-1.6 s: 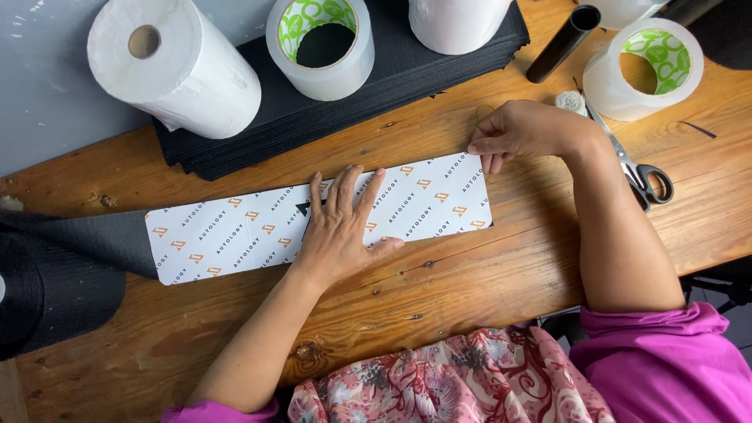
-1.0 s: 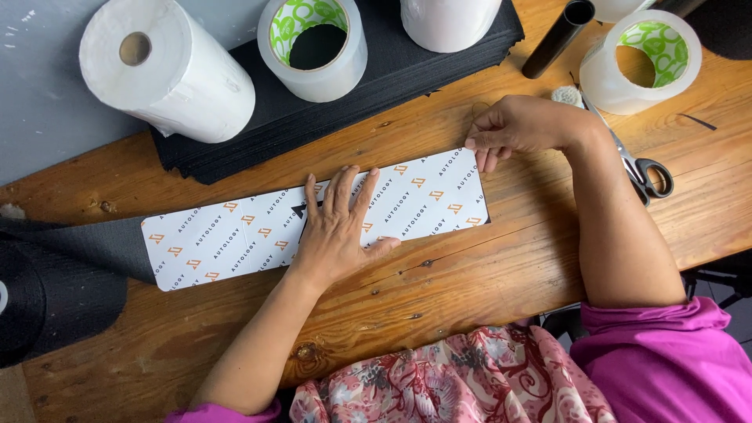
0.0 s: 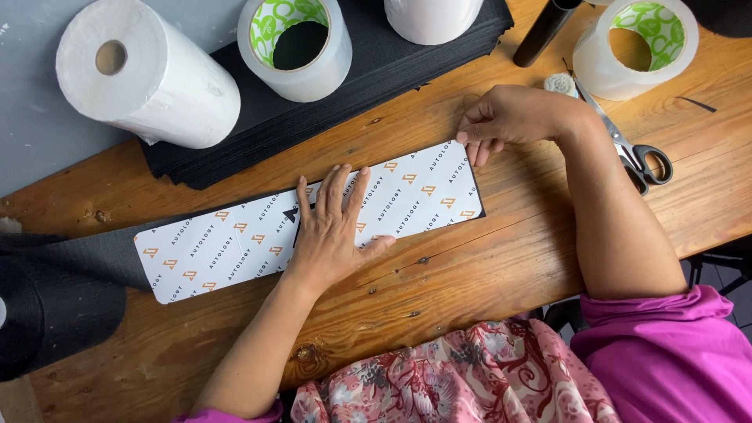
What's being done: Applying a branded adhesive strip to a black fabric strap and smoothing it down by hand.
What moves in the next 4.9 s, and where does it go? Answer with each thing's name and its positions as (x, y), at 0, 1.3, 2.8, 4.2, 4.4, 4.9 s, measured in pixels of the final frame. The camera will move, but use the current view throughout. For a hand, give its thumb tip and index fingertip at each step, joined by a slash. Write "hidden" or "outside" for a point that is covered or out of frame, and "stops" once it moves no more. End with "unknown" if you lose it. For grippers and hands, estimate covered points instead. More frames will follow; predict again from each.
left hand: (395, 243)/(366, 169) (395, 243)/(367, 169) (396, 237)/(368, 171) (403, 244)/(393, 181) stops
right hand: (460, 141)/(462, 154) (460, 145)/(468, 155) (465, 149)/(473, 142) (463, 152)/(454, 126) (457, 169)/(443, 126) (473, 235)/(421, 178)

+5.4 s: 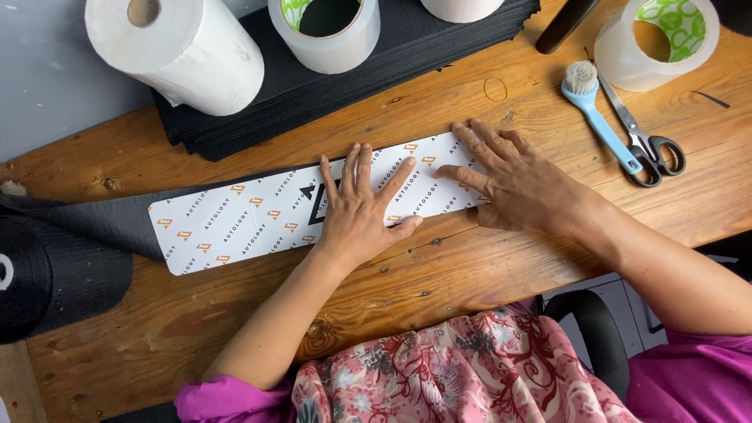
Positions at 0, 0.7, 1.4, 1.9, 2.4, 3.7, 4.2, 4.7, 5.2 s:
white branded adhesive strip: (324, 203) (324, 201) (323, 203) (339, 197) (340, 197) (330, 196) (335, 198) (330, 195) (330, 193)
left hand: (419, 222)/(412, 158) (420, 221)/(411, 156) (421, 222)/(412, 156) (420, 220)/(409, 165) (421, 220)/(412, 163) (421, 220)/(392, 150) (407, 233)/(386, 157) (308, 245)/(291, 167) (311, 243)/(291, 170)
right hand: (487, 215)/(436, 168) (455, 237)/(459, 164) (446, 174)/(444, 149) (405, 146)/(415, 137) (401, 143)/(405, 135) (419, 219)/(397, 169) (417, 201)/(406, 168) stops

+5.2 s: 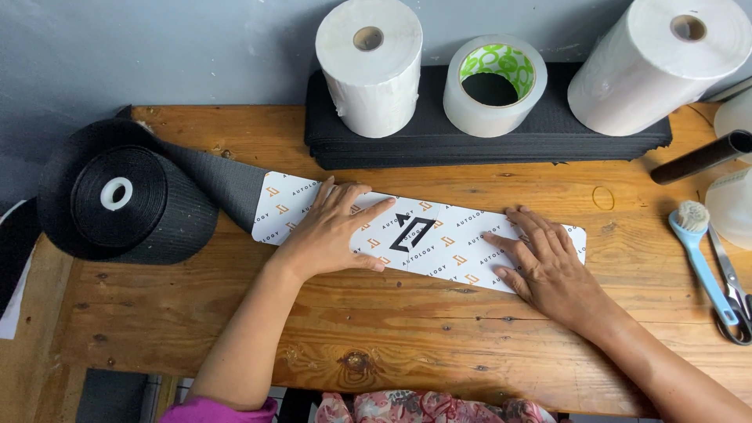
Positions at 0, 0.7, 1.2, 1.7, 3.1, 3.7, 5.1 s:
white branded adhesive strip: (417, 235) (420, 235) (447, 244) (471, 248) (478, 253) (477, 252) (475, 243)
roll of black fabric strap: (133, 200) (133, 200) (133, 200) (133, 200) (127, 252) (108, 248) (110, 226)
left hand: (387, 274)/(392, 202) (386, 268)/(397, 204) (412, 274)/(421, 206) (436, 287)/(438, 201) (156, 257)/(106, 209) (161, 252)/(105, 213) (335, 195)/(344, 177)
right hand: (494, 271)/(489, 237) (494, 268)/(499, 238) (453, 262)/(441, 220) (477, 267)/(466, 223) stops

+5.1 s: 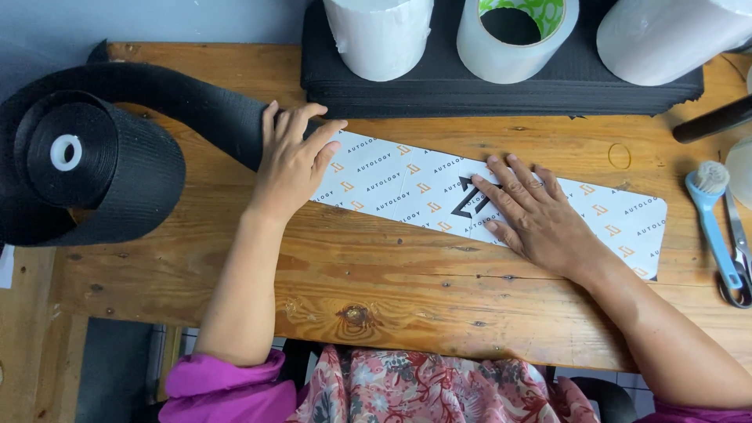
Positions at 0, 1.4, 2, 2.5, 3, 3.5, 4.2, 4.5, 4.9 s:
left hand: (338, 142)/(347, 123) (340, 164)/(345, 137) (300, 139)/(318, 121) (291, 154)/(291, 110) (301, 174)/(308, 131) (329, 166)/(340, 135) (319, 163)/(324, 127) stops

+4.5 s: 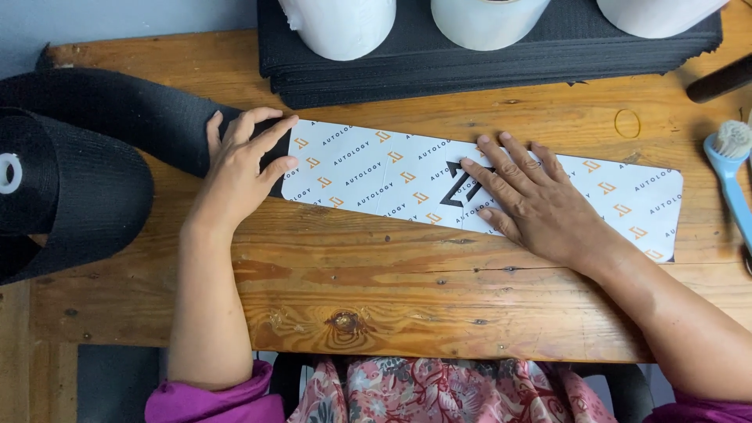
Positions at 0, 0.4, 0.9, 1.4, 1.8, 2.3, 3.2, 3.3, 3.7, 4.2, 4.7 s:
white branded adhesive strip: (478, 187) (477, 187) (462, 197) (461, 201) (455, 200) (443, 204) (427, 198) (427, 198) (425, 196) (426, 195) (434, 197)
left hand: (293, 160)/(295, 122) (293, 162)/(295, 121) (277, 171)/(281, 133) (427, 243)/(425, 172) (439, 245)/(443, 169) (437, 255)/(431, 161) (437, 249)/(432, 149) (440, 247)/(435, 152) (439, 244)/(434, 152) (455, 247)/(458, 164) (457, 242)/(462, 162)
right hand: (480, 213)/(466, 161) (478, 212)/(464, 161) (462, 220)/(451, 170) (462, 225)/(451, 175) (459, 223)/(442, 178) (448, 225)/(429, 179) (461, 222)/(449, 169) (460, 221)/(450, 167) (481, 215)/(465, 167) (497, 208)/(469, 170) (651, 138)/(637, 151)

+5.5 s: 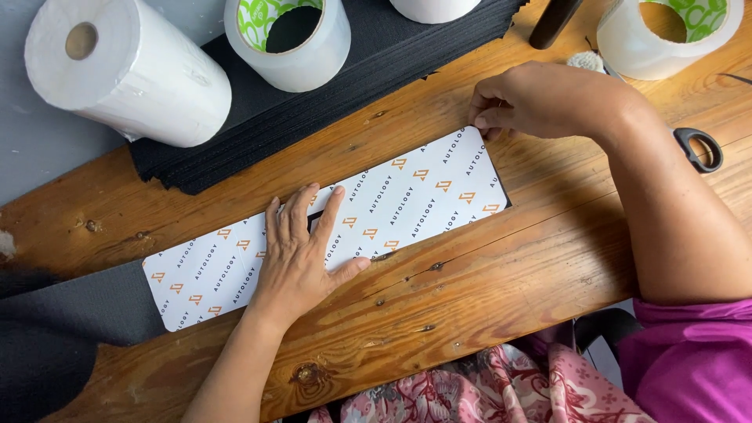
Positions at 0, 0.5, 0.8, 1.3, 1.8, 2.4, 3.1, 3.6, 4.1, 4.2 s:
white branded adhesive strip: (325, 228) (324, 229) (325, 229) (324, 229) (325, 229) (316, 230) (318, 233) (328, 228) (364, 210) (369, 208)
left hand: (367, 260)/(339, 190) (368, 259)/(338, 189) (368, 259)/(338, 189) (368, 259)/(339, 188) (369, 258)/(339, 190) (367, 259)/(334, 192) (366, 262)/(325, 196) (360, 267)/(325, 197) (337, 272)/(307, 200) (336, 272)/(307, 200)
right hand: (487, 120)/(485, 128) (473, 127)/(470, 137) (472, 128)/(475, 137) (473, 130)/(480, 136) (475, 131)/(481, 137) (373, 261)/(355, 214) (356, 246)/(342, 221) (371, 240)/(352, 210) (407, 222)/(392, 196) (415, 218)/(395, 194)

